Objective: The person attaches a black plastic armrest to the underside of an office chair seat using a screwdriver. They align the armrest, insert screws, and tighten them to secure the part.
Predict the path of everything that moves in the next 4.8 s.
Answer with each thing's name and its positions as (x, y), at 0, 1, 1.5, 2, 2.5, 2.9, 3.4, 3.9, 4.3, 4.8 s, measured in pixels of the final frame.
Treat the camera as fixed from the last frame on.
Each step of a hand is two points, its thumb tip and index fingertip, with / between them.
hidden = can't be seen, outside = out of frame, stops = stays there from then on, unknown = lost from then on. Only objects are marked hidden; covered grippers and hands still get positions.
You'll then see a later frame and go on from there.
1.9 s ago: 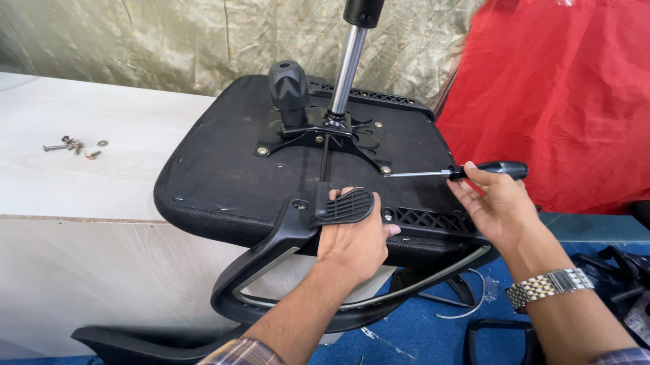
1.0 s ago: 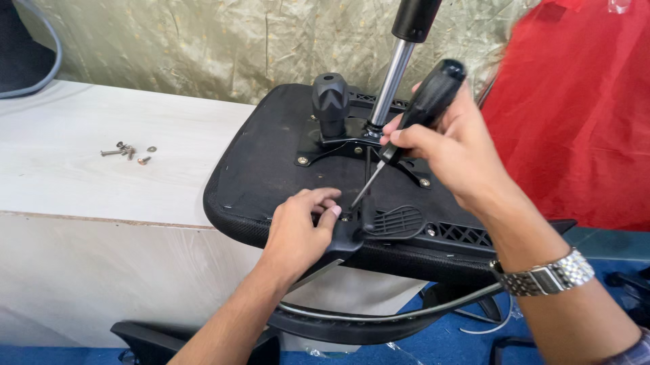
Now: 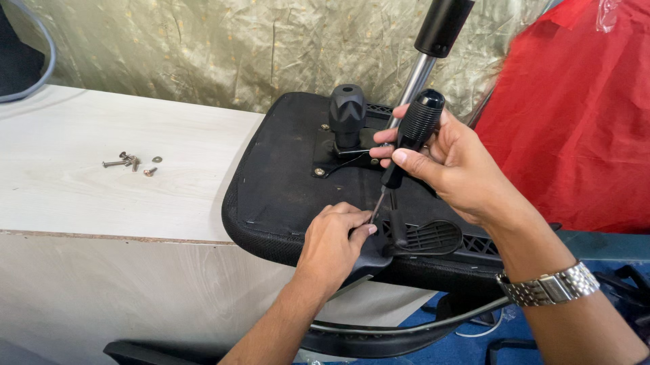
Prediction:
black plastic armrest: (350, 274) (357, 276) (357, 272) (358, 272) (360, 272) stops
right hand: (397, 156)/(399, 110) (384, 167)/(398, 135) (387, 171)/(385, 147) (390, 174)/(380, 152) (400, 162)/(414, 108) (410, 146)/(422, 84) (398, 168)/(432, 96) (389, 179)/(385, 154) stops

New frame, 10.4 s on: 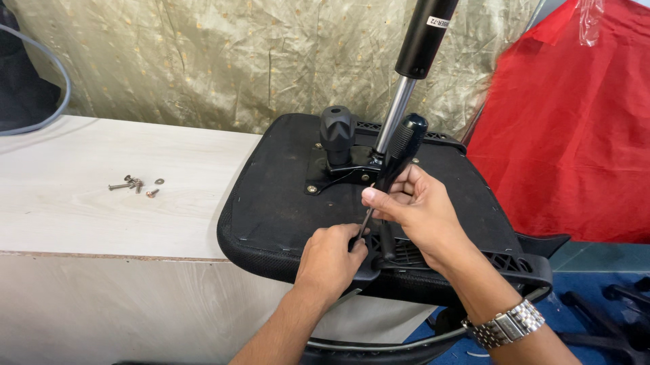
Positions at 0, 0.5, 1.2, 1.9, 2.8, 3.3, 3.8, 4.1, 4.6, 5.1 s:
right hand: (368, 192)/(376, 182) (367, 193)/(373, 180) (371, 195)/(375, 178) (374, 186)/(371, 178) (377, 197)/(374, 174) (379, 192)/(376, 168) stops

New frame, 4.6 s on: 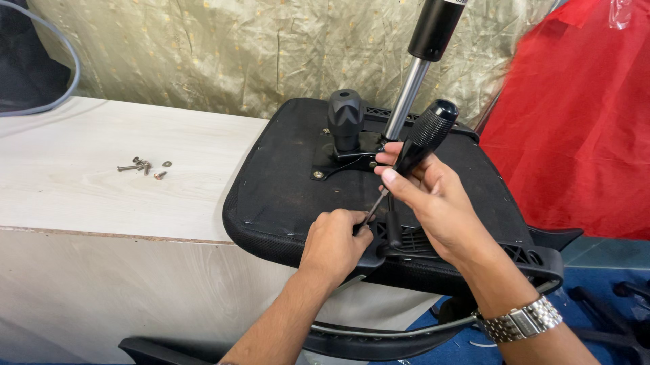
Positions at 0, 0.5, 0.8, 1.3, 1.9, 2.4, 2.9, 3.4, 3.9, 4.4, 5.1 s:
black-handled screwdriver: (409, 157) (412, 155) (412, 158) (412, 158) (411, 158) (412, 157) (406, 158) (407, 155) (406, 153) (407, 160) (425, 152)
right hand: (385, 178)/(386, 154) (384, 178)/(390, 157) (378, 182)/(389, 161) (378, 182)/(388, 165) (380, 184)/(389, 158) (383, 185)/(387, 160) (386, 181)/(386, 157) (383, 183)/(387, 153) (380, 180)/(385, 154) (373, 182)/(386, 167) (406, 156)/(413, 149)

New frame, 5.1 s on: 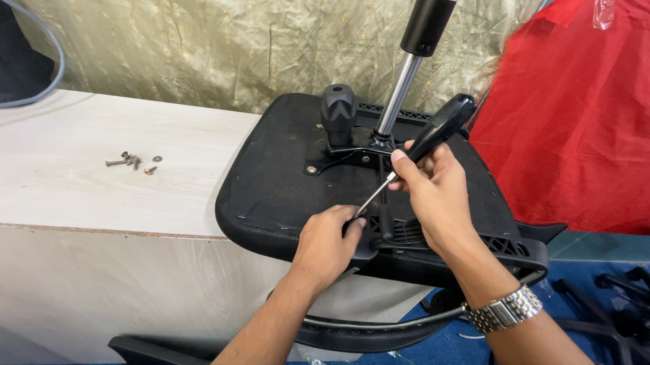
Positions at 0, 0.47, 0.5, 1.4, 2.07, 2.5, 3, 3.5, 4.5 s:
black-handled screwdriver: (417, 149) (379, 167) (370, 174) (274, 203) (286, 201) (371, 140) (411, 184) (549, 219) (570, 234)
black plastic armrest: (351, 266) (318, 280) (318, 280) (318, 280) (318, 280) (318, 280) (318, 280) (318, 280) (318, 274)
long metal screw: (116, 162) (116, 162) (116, 162) (107, 180) (168, 169) (241, 156) hidden hidden (550, 249)
left hand: (362, 223)/(361, 215) (303, 187)/(307, 175) (295, 186)/(300, 173) (115, 193)/(98, 178) (148, 165)/(146, 168) (287, 164)/(287, 157) (381, 184)/(375, 180) (483, 208)/(479, 195) (536, 283)/(509, 238)
right hand: (399, 153)/(406, 147) (357, 180)/(355, 163) (349, 185)/(347, 165) (287, 216)/(263, 190) (286, 218)/(269, 182) (351, 154)/(339, 152) (383, 181)/(381, 187) (519, 213)/(515, 214) (554, 244)/(546, 244)

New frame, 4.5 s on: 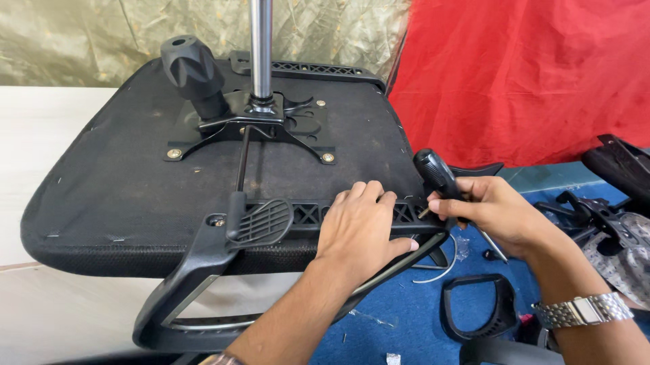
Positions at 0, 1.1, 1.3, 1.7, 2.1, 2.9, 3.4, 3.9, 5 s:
black-handled screwdriver: (450, 193) (429, 196) (447, 157) (470, 134) (464, 140) (470, 143) (451, 142) (454, 143) (444, 144)
black plastic armrest: (188, 279) (173, 281) (170, 285) (171, 282) (174, 283) (171, 282) stops
long metal screw: (424, 213) (408, 221) hidden hidden hidden hidden hidden hidden hidden
left hand: (413, 251)/(389, 206) (412, 239)/(399, 210) (416, 230)/(408, 216) (412, 232)/(406, 222) (412, 232)/(406, 221) (412, 224)/(404, 218) (411, 225)/(404, 218) (409, 222)/(403, 214) (407, 242)/(404, 219)
right hand: (435, 206)/(430, 207) (411, 210)/(412, 207) (438, 159)/(427, 151) (468, 130)/(454, 119) (461, 135)/(450, 121) (451, 161)/(451, 127) (436, 163)/(433, 139) (432, 162)/(439, 134) (432, 165)/(427, 136)

